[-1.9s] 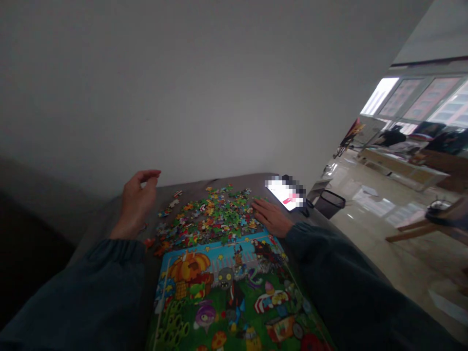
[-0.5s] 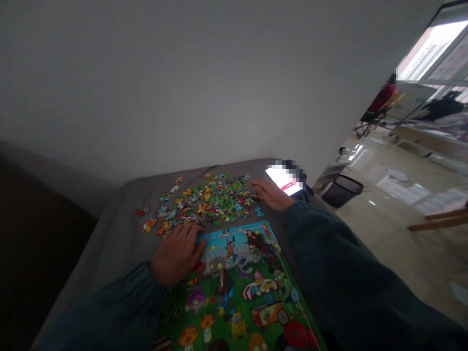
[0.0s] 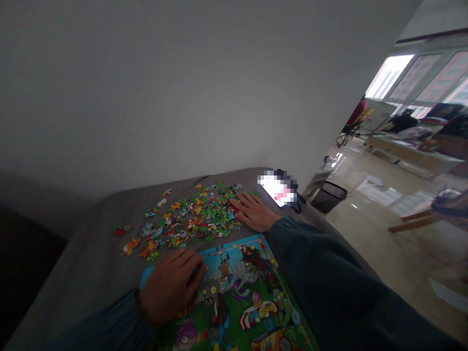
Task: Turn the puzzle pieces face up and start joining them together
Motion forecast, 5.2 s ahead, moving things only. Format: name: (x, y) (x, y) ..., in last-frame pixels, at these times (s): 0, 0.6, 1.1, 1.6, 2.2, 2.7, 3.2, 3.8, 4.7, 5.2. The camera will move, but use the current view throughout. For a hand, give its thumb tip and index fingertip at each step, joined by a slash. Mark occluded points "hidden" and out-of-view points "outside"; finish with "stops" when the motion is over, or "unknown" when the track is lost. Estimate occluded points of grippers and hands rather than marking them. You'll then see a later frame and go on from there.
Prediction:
left hand: (203, 266)/(202, 271) (210, 289)/(212, 294) (210, 292)/(213, 296) (212, 292)/(215, 295) (211, 291)/(215, 295) (211, 296)/(215, 300) (211, 300)/(216, 303) (210, 304)/(217, 305) stops
right hand: (235, 216)/(231, 201) (220, 196)/(226, 182) (220, 188)/(223, 178) (231, 191)/(230, 184) (229, 192)/(227, 183) (244, 189)/(242, 178) (241, 199)/(238, 190) (243, 198)/(241, 190) (242, 197)/(239, 188) (242, 194)/(241, 183)

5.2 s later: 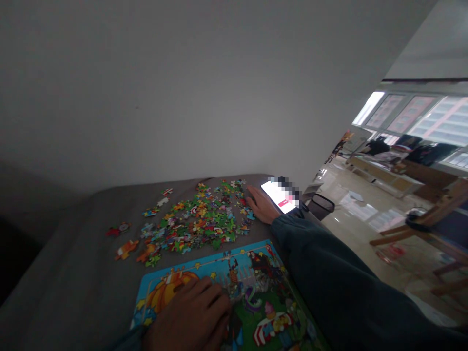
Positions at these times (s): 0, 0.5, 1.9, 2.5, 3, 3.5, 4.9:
left hand: (220, 318)/(226, 321) (219, 318)/(226, 322) (221, 320)/(227, 324) (224, 324)/(227, 329) (224, 326)/(227, 330) (226, 328)/(229, 333) (233, 326)/(230, 330)
right hand: (248, 198)/(247, 187) (250, 205)/(247, 197) (245, 217)/(243, 202) (208, 218)/(210, 197) (219, 217)/(219, 200) (205, 213)/(206, 196) (196, 203)/(199, 190)

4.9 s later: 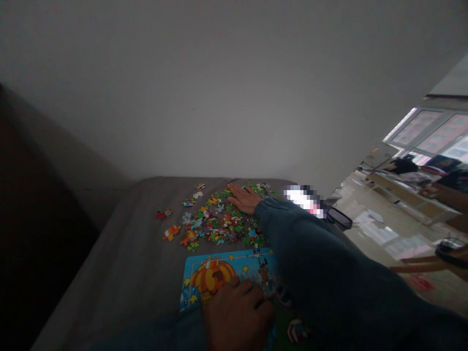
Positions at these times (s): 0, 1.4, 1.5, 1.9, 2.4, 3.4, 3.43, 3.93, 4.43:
pile of colorful puzzle pieces: (223, 216) (224, 212) (224, 212) (226, 213) (226, 211) (226, 212) (226, 212) (226, 212) (233, 207)
left hand: (269, 314)/(265, 318) (264, 314)/(267, 322) (263, 313)/(267, 321) (262, 318)/(266, 322) (263, 316)/(267, 323) (263, 319)/(267, 322) (263, 320)/(267, 323) (238, 253)/(242, 245) (217, 208)/(211, 194)
right hand: (228, 198)/(228, 186) (253, 230)/(244, 213) (260, 226)/(251, 210) (274, 226)/(266, 209) (269, 221)/(263, 205) (248, 222)/(245, 218) (252, 219)/(249, 217) (279, 228)/(274, 228) (287, 230)/(286, 236)

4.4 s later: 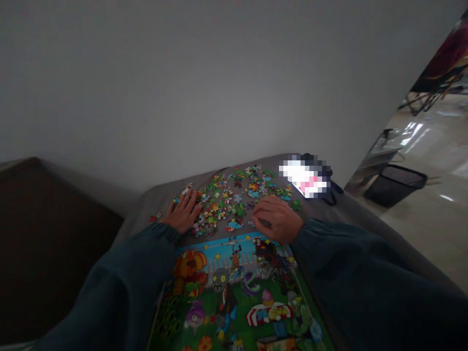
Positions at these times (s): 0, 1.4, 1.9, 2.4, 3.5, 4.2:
pile of colorful puzzle pieces: (222, 199) (225, 200) (231, 195) stops

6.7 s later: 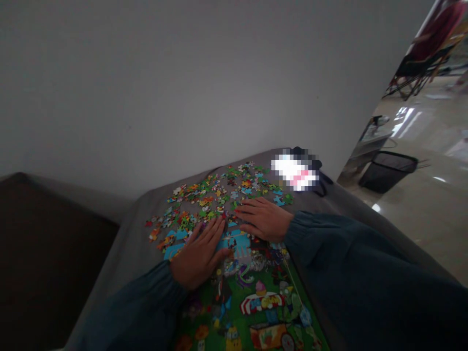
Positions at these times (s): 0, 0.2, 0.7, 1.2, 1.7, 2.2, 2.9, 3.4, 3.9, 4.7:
left hand: (228, 253)/(227, 223) (205, 244)/(202, 218) (203, 221)/(200, 202) (179, 212)/(176, 199) (169, 209)/(168, 203) (176, 210)/(176, 206) (192, 196)/(188, 186) (209, 207)/(202, 194) (210, 198)/(206, 189) (211, 197)/(207, 189)

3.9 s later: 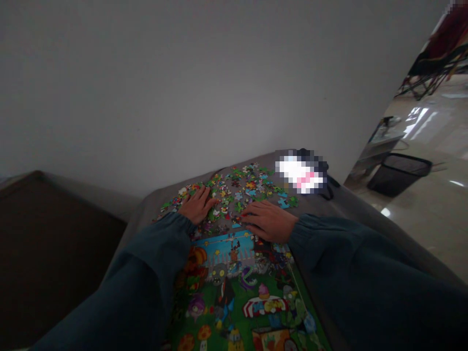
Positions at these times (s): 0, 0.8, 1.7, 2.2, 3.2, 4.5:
left hand: (215, 199)/(210, 189) (215, 197)/(212, 189) (200, 202)/(199, 191) (203, 229)/(200, 211) (202, 219)/(198, 206) (199, 234)/(195, 212)

